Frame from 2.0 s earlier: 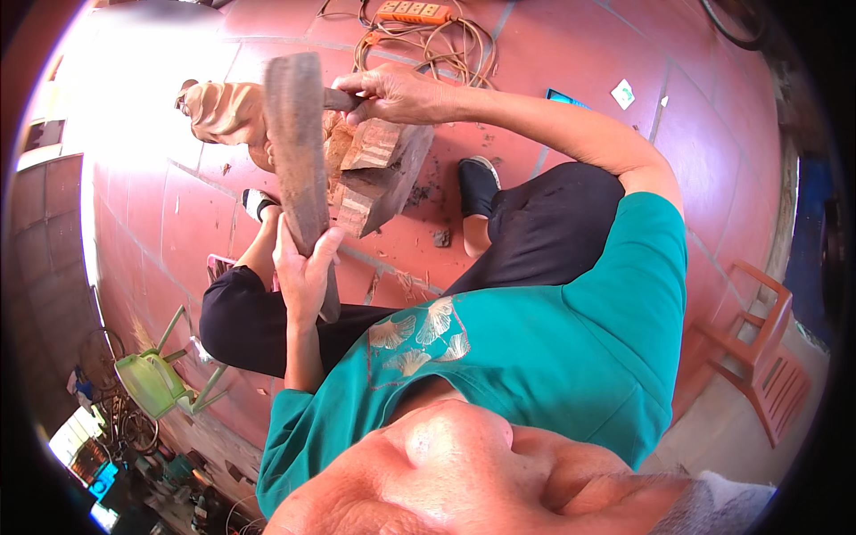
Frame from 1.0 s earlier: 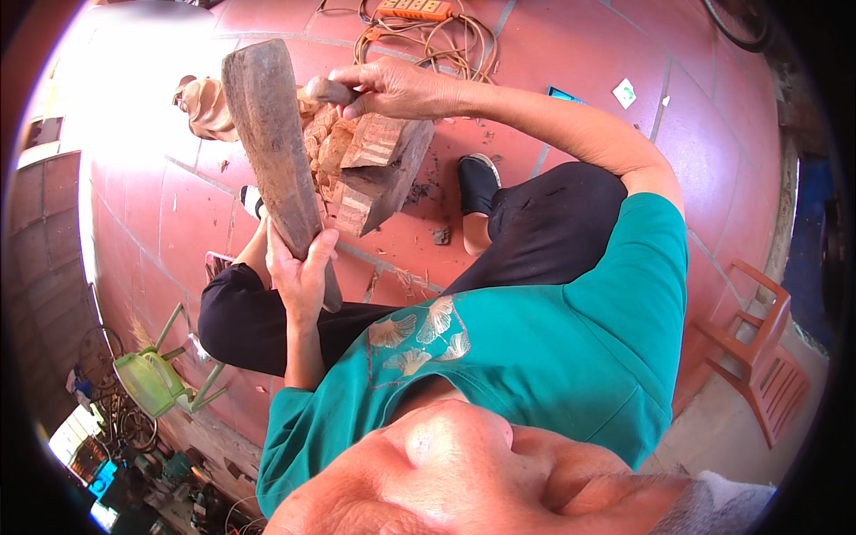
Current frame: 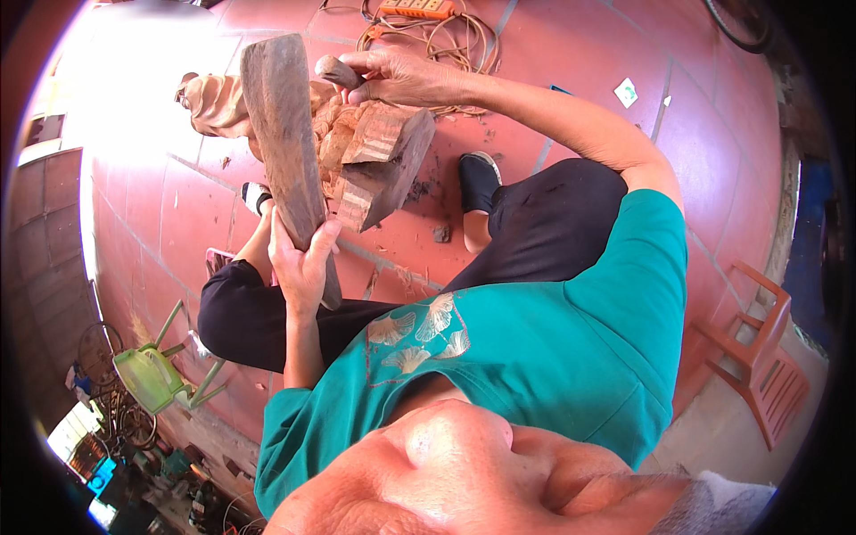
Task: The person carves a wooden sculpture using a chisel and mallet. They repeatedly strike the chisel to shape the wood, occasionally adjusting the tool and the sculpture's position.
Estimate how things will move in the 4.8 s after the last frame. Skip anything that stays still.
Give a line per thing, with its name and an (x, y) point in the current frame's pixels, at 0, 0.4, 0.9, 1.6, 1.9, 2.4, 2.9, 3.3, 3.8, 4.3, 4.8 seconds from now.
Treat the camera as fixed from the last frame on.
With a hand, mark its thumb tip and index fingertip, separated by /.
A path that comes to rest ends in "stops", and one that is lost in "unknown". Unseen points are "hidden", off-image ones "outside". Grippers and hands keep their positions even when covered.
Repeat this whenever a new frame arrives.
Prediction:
flat wooden mallet: (290, 158) (307, 167) (286, 157) (280, 159) (296, 163) (287, 157) (273, 152) (276, 154) (292, 153) (235, 118) (264, 115)
wood chisel: (354, 82) (362, 91) (346, 85) (351, 82) (355, 93) (355, 76) (364, 67) (354, 70) (358, 69) (360, 70) (358, 81)
left hand: (330, 219)/(311, 204) (335, 213)/(317, 203) (329, 215)/(310, 202) (319, 211)/(305, 201) (326, 212)/(311, 204) (326, 216)/(310, 203) (319, 208)/(302, 196) (320, 215)/(302, 202) (329, 214)/(311, 202) (268, 197)/(247, 168) (293, 174)/(271, 150)
right hand: (346, 105)/(326, 81) (356, 110)/(342, 94) (340, 105)/(327, 90) (343, 105)/(325, 79) (351, 111)/(335, 89) (345, 99)/(324, 74) (352, 89)/(344, 74) (347, 92)/(334, 74) (351, 88)/(340, 74) (352, 91)/(341, 76) (356, 100)/(347, 86)

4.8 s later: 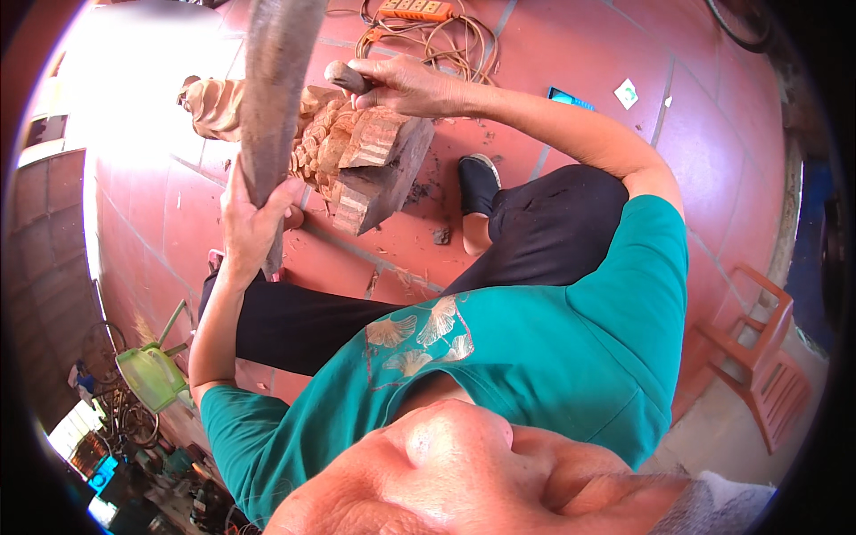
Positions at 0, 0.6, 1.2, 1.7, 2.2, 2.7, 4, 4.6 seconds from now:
flat wooden mallet: (269, 120) (282, 125) (311, 156) (277, 136) (290, 137) (296, 142) (298, 137) (269, 127)
wood chisel: (362, 86) (364, 81) (385, 96) (387, 64) (383, 68) (377, 72) (375, 79) (383, 74)
left hand: (298, 178)/(276, 155) (299, 185)/(279, 163) (316, 198)/(295, 177) (290, 186)/(279, 164) (300, 193)/(285, 170) (306, 189)/(290, 170) (307, 193)/(290, 174) (286, 190)/(268, 166)
right hand: (360, 104)/(352, 90) (358, 99)/(350, 85) (384, 109)/(378, 98) (373, 73)/(374, 65) (373, 90)/(368, 77) (366, 96)/(365, 83) (367, 95)/(365, 86) (377, 92)/(371, 79)

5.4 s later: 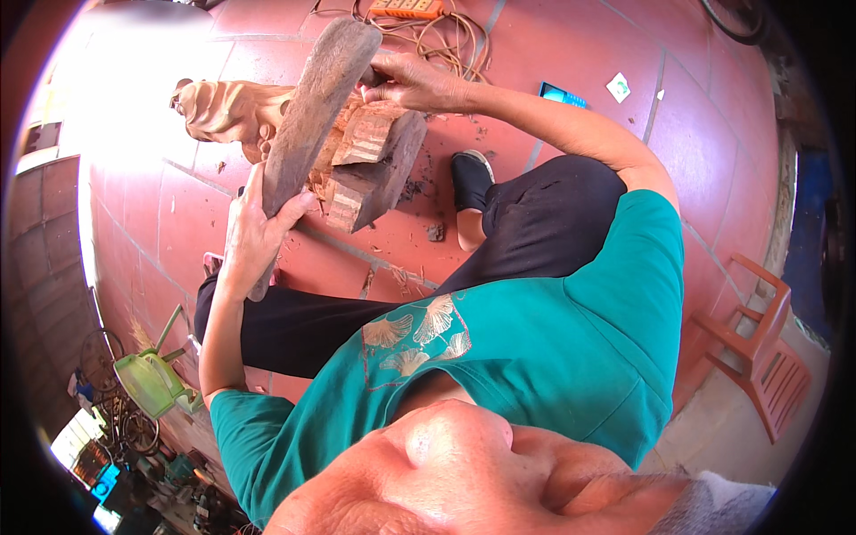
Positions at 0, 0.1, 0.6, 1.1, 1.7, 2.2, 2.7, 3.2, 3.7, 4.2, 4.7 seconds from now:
flat wooden mallet: (297, 142) (291, 138) (263, 141) (267, 145) (270, 140) (282, 142) (268, 148) (272, 145) (290, 143) (297, 150) (280, 148)
wood chisel: (370, 78) (369, 77) (385, 61) (402, 27) (372, 63) (363, 74) (382, 58) (386, 56) (375, 75) (382, 71) (408, 43)
left hand: (305, 192)/(283, 169) (302, 192)/(283, 172) (276, 182)/(264, 170) (283, 194)/(270, 175) (289, 194)/(269, 170) (295, 190)/(275, 169) (284, 185)/(271, 171) (287, 190)/(274, 173) (305, 192)/(283, 171) (307, 194)/(283, 175) (294, 191)/(279, 171)
right hand: (363, 98)/(359, 84) (363, 97)/(356, 83) (374, 72)/(372, 61) (389, 34)/(390, 28) (363, 79)/(358, 65) (356, 94)/(351, 77) (367, 69)/(373, 54) (374, 65)/(377, 56) (369, 98)/(367, 74) (376, 88)/(372, 69) (396, 54)/(397, 44)

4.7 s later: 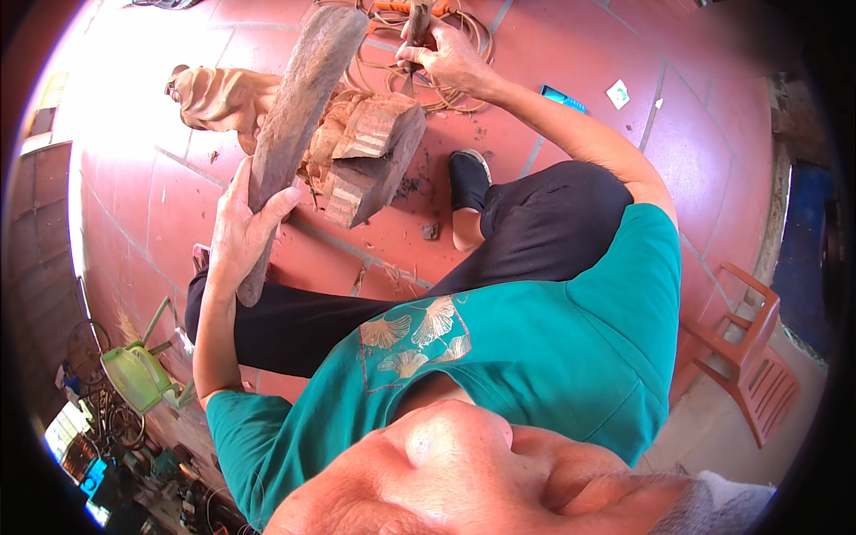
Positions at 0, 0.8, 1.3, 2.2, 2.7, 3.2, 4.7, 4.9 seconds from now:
flat wooden mallet: (282, 139) (267, 149) (260, 157) (259, 156) (261, 149) stops
wood chisel: (415, 40) (415, 34) (401, 44) (395, 50) (391, 51) (382, 52) stops
left hand: (295, 184)/(279, 163) (273, 183)/(277, 172) (262, 183)/(273, 175) (259, 187)/(266, 179) (262, 180)/(268, 172) stops
right hand: (402, 50)/(403, 40) (403, 44)/(408, 34) (384, 38)/(389, 32) (382, 58)/(382, 48) (380, 61)/(377, 49) (372, 66)/(371, 51) (371, 68)/(367, 55) (379, 67)/(375, 56)

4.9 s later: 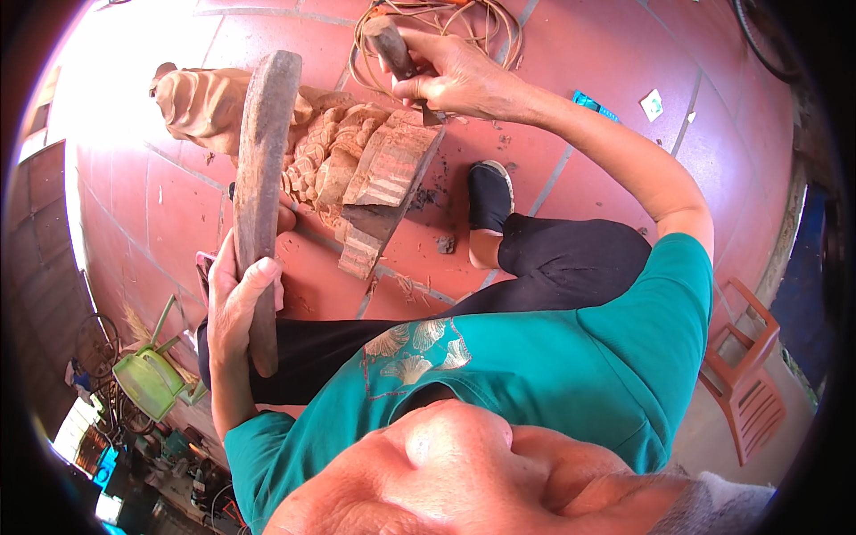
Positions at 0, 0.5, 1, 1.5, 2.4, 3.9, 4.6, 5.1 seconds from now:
flat wooden mallet: (257, 201) (258, 201) (258, 201) (258, 178) (251, 172) (270, 176) stops
wood chisel: (403, 68) (401, 69) (396, 73) (380, 101) (365, 111) (373, 102) (372, 111) (381, 98)
left hand: (270, 253)/(271, 218) (272, 254)/(271, 219) (279, 259)/(272, 221) (291, 260)/(259, 225) (293, 258)/(263, 224) (304, 266)/(263, 222) stops
right hand: (396, 85)/(390, 71) (392, 92)/(389, 72) (384, 94)/(377, 63) (374, 135)/(344, 84) (364, 143)/(337, 103) (368, 136)/(336, 85) (369, 139)/(333, 103) (373, 129)/(343, 78)

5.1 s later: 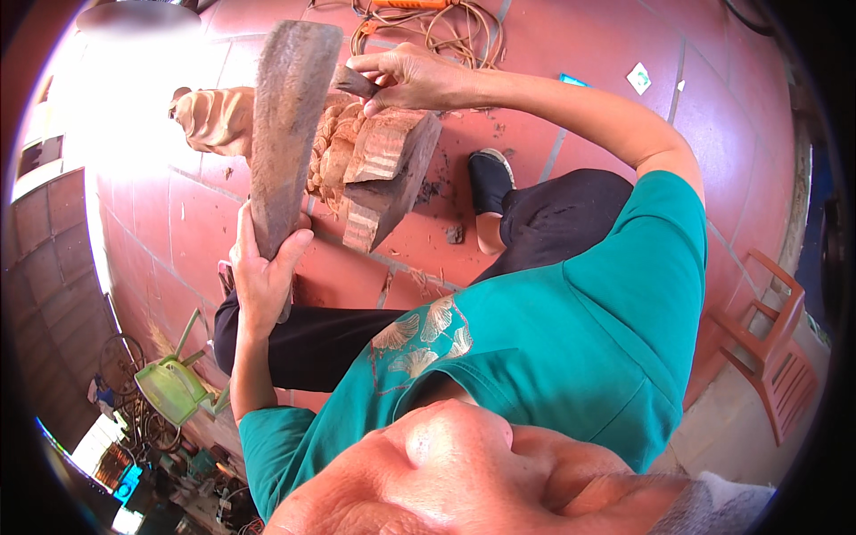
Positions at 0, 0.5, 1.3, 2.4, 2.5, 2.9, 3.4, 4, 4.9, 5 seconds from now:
flat wooden mallet: (280, 158) (277, 156) (274, 150) (270, 147) (306, 162) (248, 140) (277, 146) stops
wood chisel: (369, 90) (367, 93) (374, 87) (375, 92) (378, 94) (374, 88) (386, 80) (376, 97) (374, 76) (374, 77)
left hand: (306, 227)/(276, 202) (307, 226)/(278, 199) (308, 233)/(274, 202) (309, 220)/(284, 196) (318, 219)/(293, 198) (303, 221)/(279, 197) (308, 223)/(280, 197) (317, 224)/(286, 193) (308, 221)/(280, 192) (308, 222)/(278, 193)
right hand: (365, 116)/(336, 77) (365, 122)/(334, 84) (372, 118)/(343, 72) (372, 120)/(344, 79) (373, 120)/(344, 79) (374, 114)/(349, 76) (385, 111)/(359, 66) (375, 123)/(348, 90) (367, 105)/(341, 63) (366, 106)/(339, 62)

